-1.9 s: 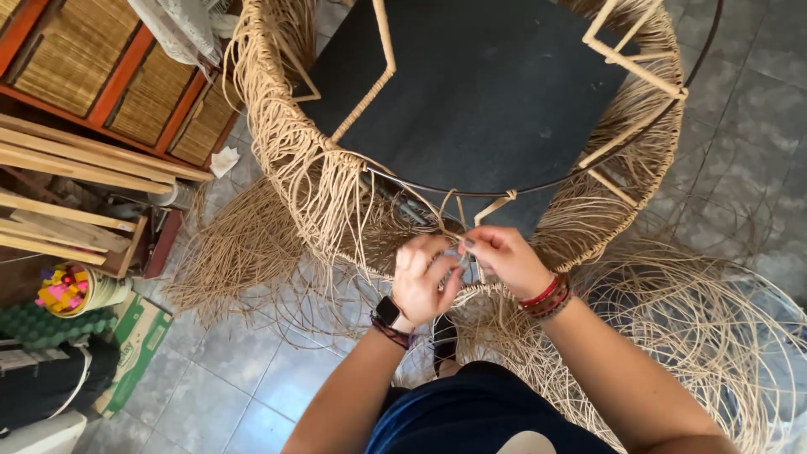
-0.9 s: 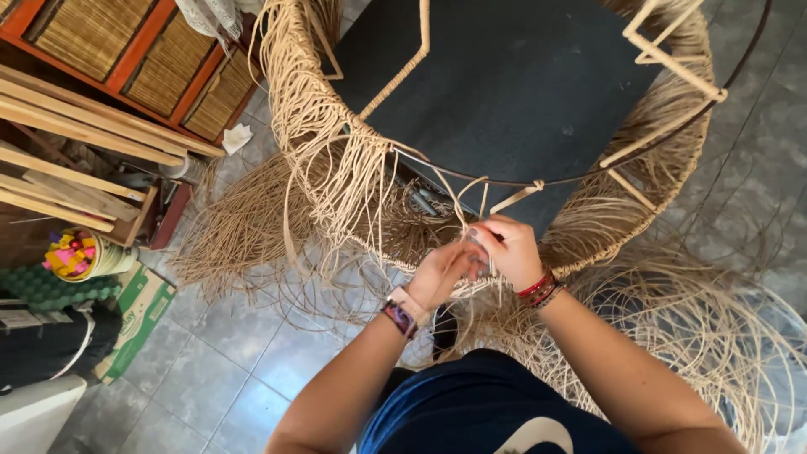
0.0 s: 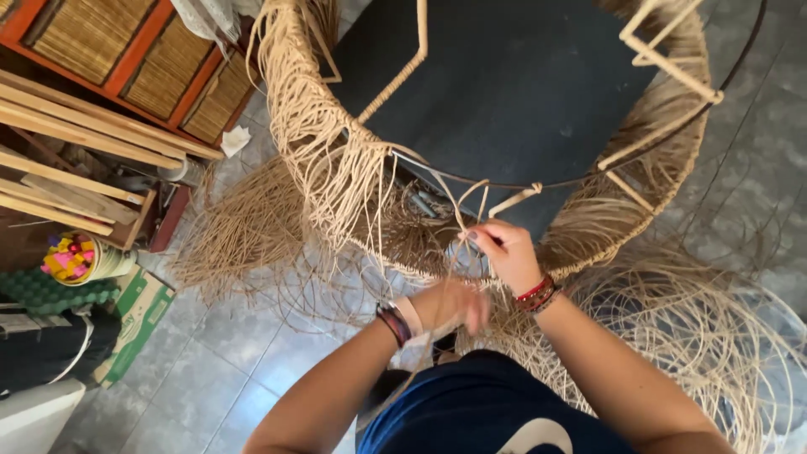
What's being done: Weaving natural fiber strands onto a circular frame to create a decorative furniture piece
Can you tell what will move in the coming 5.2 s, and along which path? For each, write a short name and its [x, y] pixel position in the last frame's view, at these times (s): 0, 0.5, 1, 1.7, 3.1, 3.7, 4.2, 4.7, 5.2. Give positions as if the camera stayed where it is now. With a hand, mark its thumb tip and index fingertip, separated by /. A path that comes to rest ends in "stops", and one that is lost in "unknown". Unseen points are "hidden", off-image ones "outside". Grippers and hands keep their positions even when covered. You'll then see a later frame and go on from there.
tan fiber strand: [462, 232] [465, 230] [467, 232] [462, 234] [468, 193] [445, 233] [393, 227] [295, 244] hidden
left hand: [476, 297]/[473, 315] [476, 282]/[488, 287] [475, 300]/[481, 310] [456, 305]/[453, 309] [441, 139]/[439, 142] [401, 305]/[419, 287] [342, 341]/[351, 320] [246, 337]/[235, 329] outside
right hand: [469, 232]/[464, 233] [475, 234]/[472, 235] [475, 233]/[469, 234] [475, 233]/[467, 237] [481, 262]/[468, 268] [464, 186]/[477, 189] [418, 166]/[425, 170] [427, 262]/[436, 230] outside/[517, 449]

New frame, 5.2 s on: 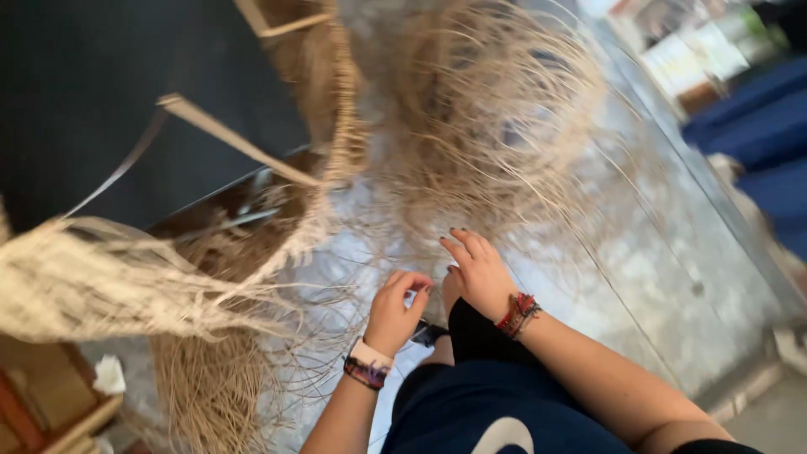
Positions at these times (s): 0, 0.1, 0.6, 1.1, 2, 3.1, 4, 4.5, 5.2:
tan fiber strand: hidden hidden hidden hidden [616, 145] [669, 134] [677, 143] [693, 109] [705, 102]
left hand: [426, 292]/[430, 286] [452, 283]/[460, 278] [550, 190]/[554, 177] [534, 155]/[540, 152] [605, 99]/[619, 99] [664, 150]/[669, 148] [654, 62]/[674, 67] [694, 68]/[709, 63] [702, 74]/[715, 51]
right hand: [451, 270]/[442, 243] [474, 270]/[468, 244] [547, 202]/[549, 175] [539, 158]/[534, 163] [647, 163]/[628, 174] [687, 122]/[669, 136] [691, 150]/[676, 165] [680, 119]/[673, 138] [689, 121]/[677, 142]

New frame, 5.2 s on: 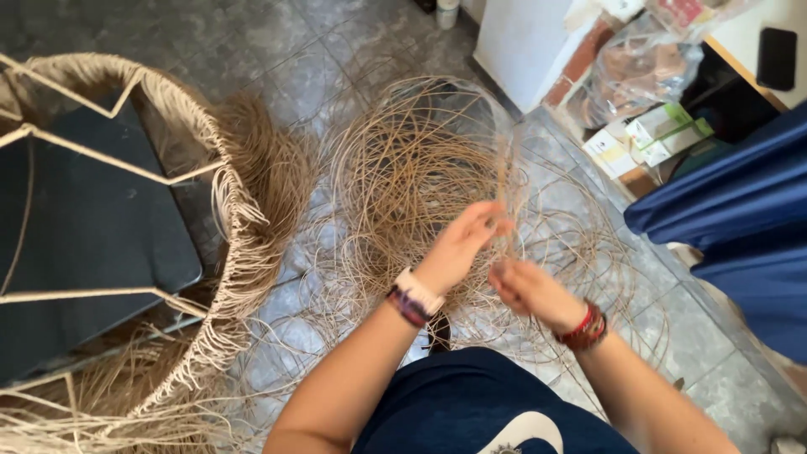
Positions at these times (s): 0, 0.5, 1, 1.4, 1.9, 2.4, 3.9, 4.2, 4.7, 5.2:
tan fiber strand: [504, 252] [489, 245] [471, 253] [453, 232] [380, 265] [229, 399] [65, 425] [61, 389] [39, 389] [31, 391]
left hand: [488, 230]/[500, 207] [481, 226]/[508, 229] [463, 220]/[495, 225] [429, 234]/[444, 253] [302, 324]/[302, 325] outside outside [60, 418]/[69, 408] [22, 424]/[27, 410] outside
right hand: [500, 266]/[493, 285] [476, 270]/[477, 298] [471, 288]/[481, 313] [515, 257]/[511, 274] [478, 245]/[486, 249] [286, 364]/[301, 357] [80, 365]/[98, 362] [57, 371]/[78, 371] [56, 353]/[54, 367] [83, 333]/[75, 348]

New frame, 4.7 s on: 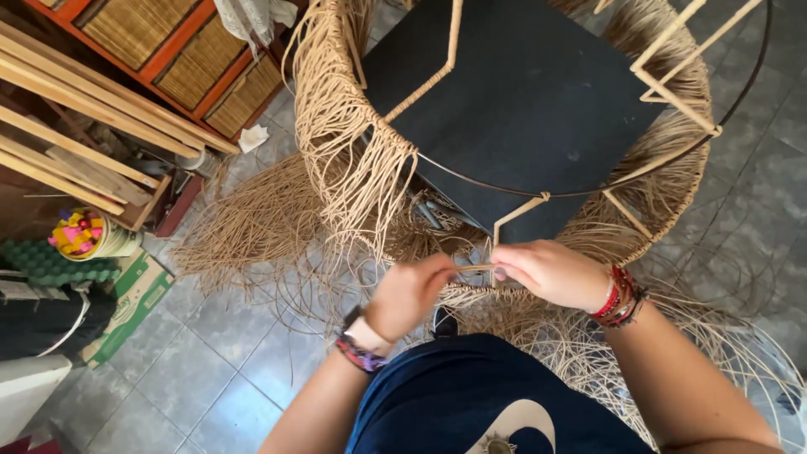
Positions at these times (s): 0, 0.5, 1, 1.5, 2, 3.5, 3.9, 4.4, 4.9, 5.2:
tan fiber strand: [473, 267] [463, 261] [452, 163] [484, 226] [494, 219] [464, 227] [465, 228] [466, 226] [470, 223] [473, 226]
left hand: [447, 276]/[456, 271] [430, 255]/[437, 257] [460, 209]/[464, 169] [480, 260]/[483, 258] [495, 202]/[496, 192] [478, 280]/[477, 294] [470, 304]/[458, 312] [471, 280]/[473, 294] [470, 277]/[478, 278] [467, 306]/[460, 311]
right hand: [508, 266]/[484, 259] [515, 262]/[493, 255] [493, 170]/[491, 168] [493, 245]/[479, 230] [509, 222]/[504, 218] [474, 218]/[471, 224] [477, 217]/[474, 224] [476, 218]/[471, 223] [484, 220]/[479, 223] [487, 221]/[481, 224]

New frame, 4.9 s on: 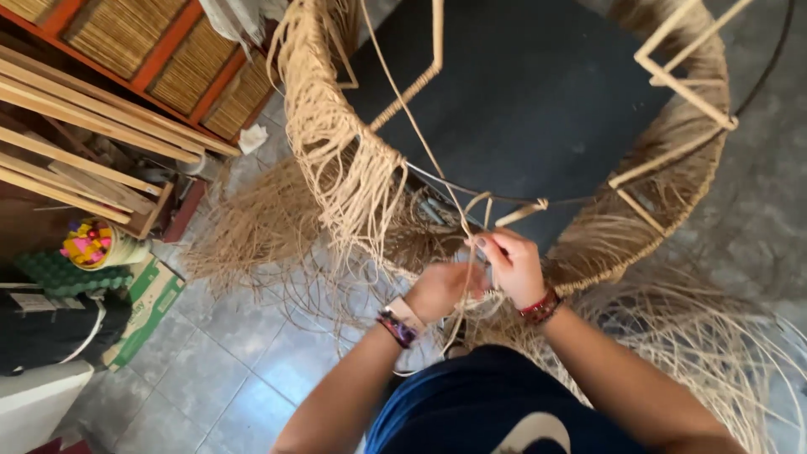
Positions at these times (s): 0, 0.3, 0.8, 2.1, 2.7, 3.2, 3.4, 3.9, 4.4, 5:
tan fiber strand: [469, 235] [473, 237] [472, 238] [474, 218] [477, 224] [345, 250] [301, 242] hidden hidden hidden
left hand: [469, 297]/[477, 298] [467, 326]/[460, 330] [473, 275]/[473, 259] [461, 161]/[469, 160] [468, 245]/[477, 253] [296, 321]/[290, 313] [280, 315]/[262, 301] [476, 419]/[482, 412] outside outside
right hand: [479, 240]/[474, 243] [482, 242]/[475, 245] [476, 244]/[472, 247] [491, 287]/[480, 286] [489, 214]/[488, 196] [409, 176]/[415, 174] [417, 195]/[423, 166] [517, 440]/[534, 418] outside [654, 439]/[640, 429]

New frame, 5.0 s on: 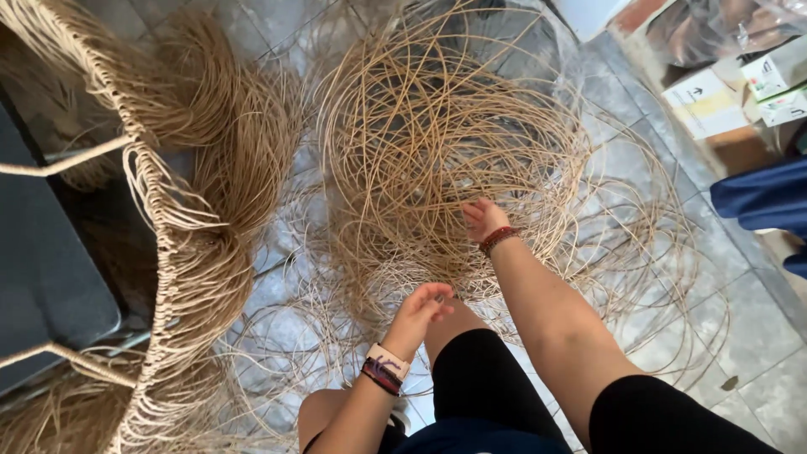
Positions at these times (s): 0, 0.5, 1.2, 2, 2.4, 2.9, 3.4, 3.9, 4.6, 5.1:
tan fiber strand: [469, 212] [477, 311] [518, 381] outside [644, 440] outside outside outside outside outside
left hand: [437, 301]/[449, 287] [455, 320]/[508, 339] [490, 326]/[534, 336] [565, 375]/[596, 394] outside [547, 404]/[577, 409] outside outside outside outside
right hand: [479, 196]/[474, 199] [479, 313]/[476, 318] outside outside [721, 400]/[668, 417] outside outside outside outside outside

